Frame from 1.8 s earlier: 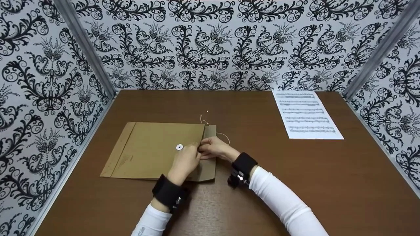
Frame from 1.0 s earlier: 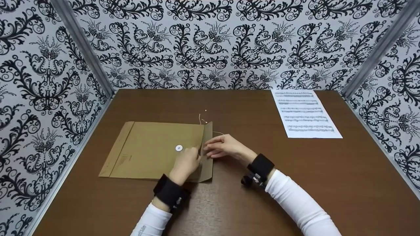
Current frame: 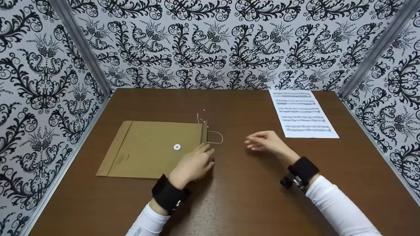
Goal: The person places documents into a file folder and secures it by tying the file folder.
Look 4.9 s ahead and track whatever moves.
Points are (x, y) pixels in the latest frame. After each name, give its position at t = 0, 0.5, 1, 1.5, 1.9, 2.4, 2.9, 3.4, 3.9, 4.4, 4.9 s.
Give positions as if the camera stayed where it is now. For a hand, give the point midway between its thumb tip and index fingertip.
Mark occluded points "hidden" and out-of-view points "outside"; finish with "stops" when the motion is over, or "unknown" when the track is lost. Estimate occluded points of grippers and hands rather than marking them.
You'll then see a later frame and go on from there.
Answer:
white sheet of printed music: (302, 113) (302, 113) (302, 113) (302, 113) (302, 113) (301, 114) (296, 116) (290, 120) (284, 125) (278, 129) (269, 136)
left hand: (213, 158) (237, 170) (243, 176) (243, 179) (244, 181) unknown
right hand: (247, 140) (284, 136) (316, 132) (319, 135) (318, 135) (316, 136) (311, 139) (305, 144) (300, 154) (296, 160) (289, 168)

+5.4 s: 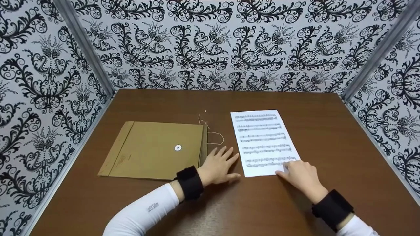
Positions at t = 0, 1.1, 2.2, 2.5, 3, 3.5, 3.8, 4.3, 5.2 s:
white sheet of printed music: (264, 142) (256, 147) (257, 150) (257, 150) (257, 150) (254, 148) (252, 147) stops
right hand: (284, 176) (274, 185) (284, 148) (284, 145) (286, 143) (277, 143) (268, 142) (259, 144) (262, 141)

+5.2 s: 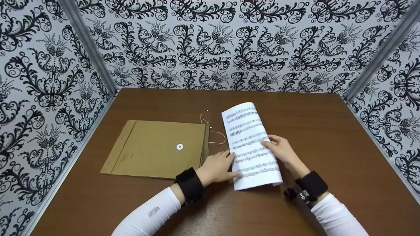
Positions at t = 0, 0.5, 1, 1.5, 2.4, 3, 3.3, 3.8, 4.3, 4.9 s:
white sheet of printed music: (252, 144) (254, 143) (253, 142) (256, 141) (249, 135) (245, 131) (243, 134) (243, 148) (245, 151) (242, 154)
left hand: (239, 166) (241, 166) (241, 165) (242, 158) (234, 149) (228, 143) (224, 143) (220, 147) (217, 153) (212, 156)
right hand: (264, 141) (267, 140) (267, 138) (269, 139) (263, 137) (267, 133) (268, 133) (271, 135) (275, 134) (277, 134)

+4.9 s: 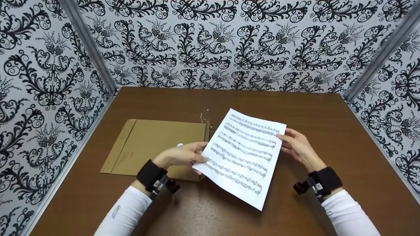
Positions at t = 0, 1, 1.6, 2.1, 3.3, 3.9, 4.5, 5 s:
white sheet of printed music: (242, 154) (247, 145) (245, 144) (242, 139) (241, 149) (243, 155) (247, 157) (249, 152)
left hand: (213, 156) (213, 152) (217, 155) (218, 148) (212, 147) (214, 150) (217, 152) (208, 152)
right hand: (278, 134) (285, 136) (285, 138) (284, 140) (281, 146) (275, 150) (272, 152) (273, 147)

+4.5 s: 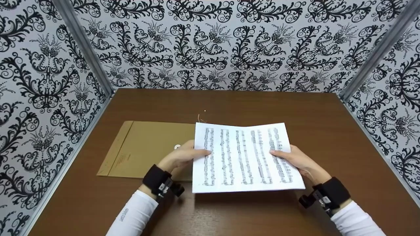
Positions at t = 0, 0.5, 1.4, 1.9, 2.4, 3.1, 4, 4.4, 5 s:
white sheet of printed music: (244, 157) (246, 153) (244, 148) (246, 149) (246, 149) (243, 146) (241, 140) (242, 145) (237, 147)
left hand: (214, 153) (206, 153) (205, 154) (206, 151) (202, 151) (200, 152) (196, 157) stops
right hand: (269, 152) (270, 147) (270, 143) (271, 143) (270, 142) (266, 141) (266, 139) (266, 139) (262, 145)

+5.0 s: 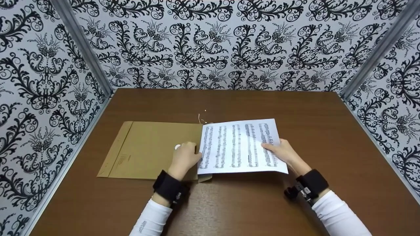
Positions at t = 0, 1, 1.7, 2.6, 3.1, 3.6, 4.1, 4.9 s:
white sheet of printed music: (238, 147) (230, 148) (220, 148) (207, 149) stops
right hand: (263, 144) (258, 146) (247, 145) (231, 146) (225, 144) (219, 144) (219, 143) (232, 144)

